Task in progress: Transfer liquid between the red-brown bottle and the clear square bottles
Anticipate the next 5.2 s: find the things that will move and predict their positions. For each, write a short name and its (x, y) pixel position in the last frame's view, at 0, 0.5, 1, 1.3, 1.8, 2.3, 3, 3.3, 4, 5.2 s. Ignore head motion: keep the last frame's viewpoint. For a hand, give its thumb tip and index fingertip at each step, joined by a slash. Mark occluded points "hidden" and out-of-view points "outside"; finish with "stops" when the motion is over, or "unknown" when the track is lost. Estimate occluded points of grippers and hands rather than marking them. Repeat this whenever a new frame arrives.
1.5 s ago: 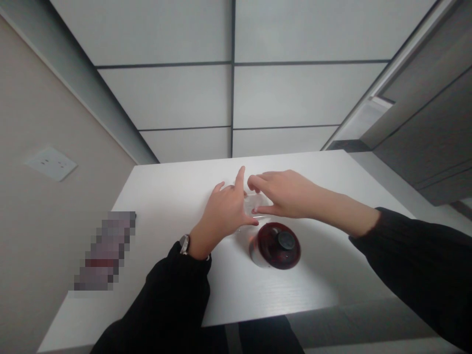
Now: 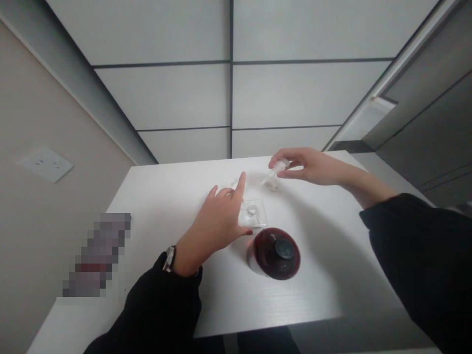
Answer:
red-brown bottle: (274, 254) (274, 254) (274, 254) (274, 254) (274, 266) (285, 281) (288, 283) (286, 281) (299, 251) (301, 218)
black bottle cap: (284, 250) (284, 250) (284, 250) (284, 250) (291, 265) (299, 277) (296, 271) (297, 273) (213, 187) (213, 183)
clear square bottle: hidden (222, 224) (222, 219) (234, 222) stops
white pump dispenser head: (276, 170) (249, 184) stops
left hand: (250, 232)/(245, 175) (217, 246)/(216, 193) (217, 235)/(219, 206) (219, 235)/(216, 190) (310, 275)/(301, 254) (305, 285)/(327, 264) (301, 274)/(299, 270) (305, 284)/(308, 271) (211, 177)/(214, 184) (207, 171)/(215, 184)
right hand: (273, 174)/(269, 170) (250, 188)/(248, 182) (259, 228)/(246, 205) (287, 210)/(259, 201) (253, 278)/(277, 234) (261, 279)/(279, 245) (259, 282)/(279, 245) (256, 282)/(279, 246) (282, 263)/(299, 228) (293, 229)/(297, 197)

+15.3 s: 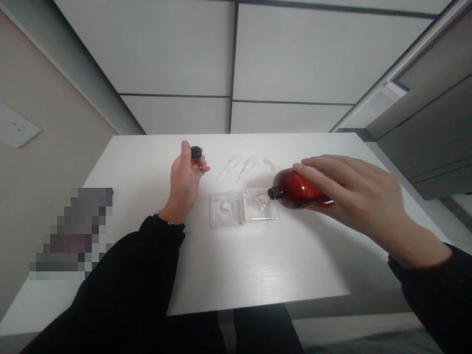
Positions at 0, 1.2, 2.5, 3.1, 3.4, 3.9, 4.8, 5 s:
black bottle cap: (196, 152) (200, 156) (204, 156) (205, 156) (205, 156) (204, 156) stops
left hand: (183, 133)/(198, 154) (193, 133)/(203, 161) (198, 137)/(206, 160) (198, 138)/(206, 159) (199, 137)/(207, 159) (198, 136)/(206, 160) (192, 134)/(206, 157) (190, 137)/(206, 156)

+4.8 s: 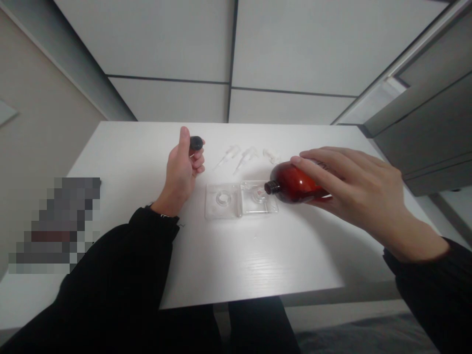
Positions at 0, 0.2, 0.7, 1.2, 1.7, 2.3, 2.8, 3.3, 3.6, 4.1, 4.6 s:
red-brown bottle: (296, 183) (296, 183) (296, 183) (297, 181) (298, 182) (299, 181) (300, 180) (309, 174) (391, 129) (341, 219) (337, 204)
black bottle cap: (196, 144) (196, 143) (196, 143) (196, 143) (196, 143) (196, 143) (196, 143) (197, 143) (193, 142) (195, 287) (156, 241)
left hand: (185, 119)/(201, 145) (184, 123)/(201, 145) (182, 125)/(201, 145) (185, 120)/(200, 145) (184, 117)/(200, 145) (184, 117)/(200, 145) (184, 120)/(202, 146) (184, 119)/(201, 144) (180, 118)/(196, 144) (167, 305)/(203, 270) (142, 250)/(159, 229)
right hand: (296, 185)/(293, 161) (297, 184)/(293, 159) (296, 183)/(292, 160) (295, 184)/(294, 161) (293, 187)/(292, 160) (294, 189)/(291, 157) (295, 187)/(293, 153) (293, 192)/(301, 143) (316, 188)/(393, 65) (314, 227)/(348, 196) (315, 212)/(353, 187)

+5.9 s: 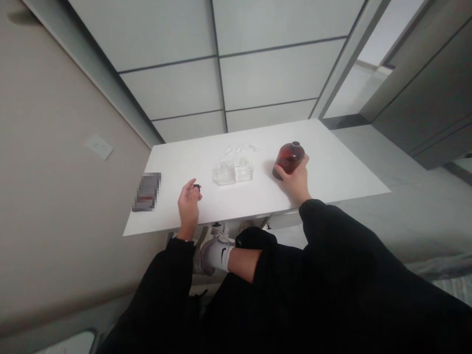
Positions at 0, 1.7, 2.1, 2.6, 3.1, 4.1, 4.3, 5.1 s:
red-brown bottle: (288, 161) (294, 165) (293, 170) (276, 174) (262, 177) (254, 171) stops
black bottle cap: (197, 188) (209, 155) (221, 163) (214, 148) stops
clear square bottle: (225, 174) (225, 171) (229, 176) (239, 186) stops
left hand: (197, 186)/(196, 180) (212, 153)/(213, 156) (224, 163)/(225, 164) (217, 149)/(217, 150) stops
right hand: (275, 168)/(296, 152) (277, 173)/(298, 156) (276, 183)/(295, 157) (268, 188)/(277, 156) (264, 186)/(262, 160) (260, 179)/(254, 160) stops

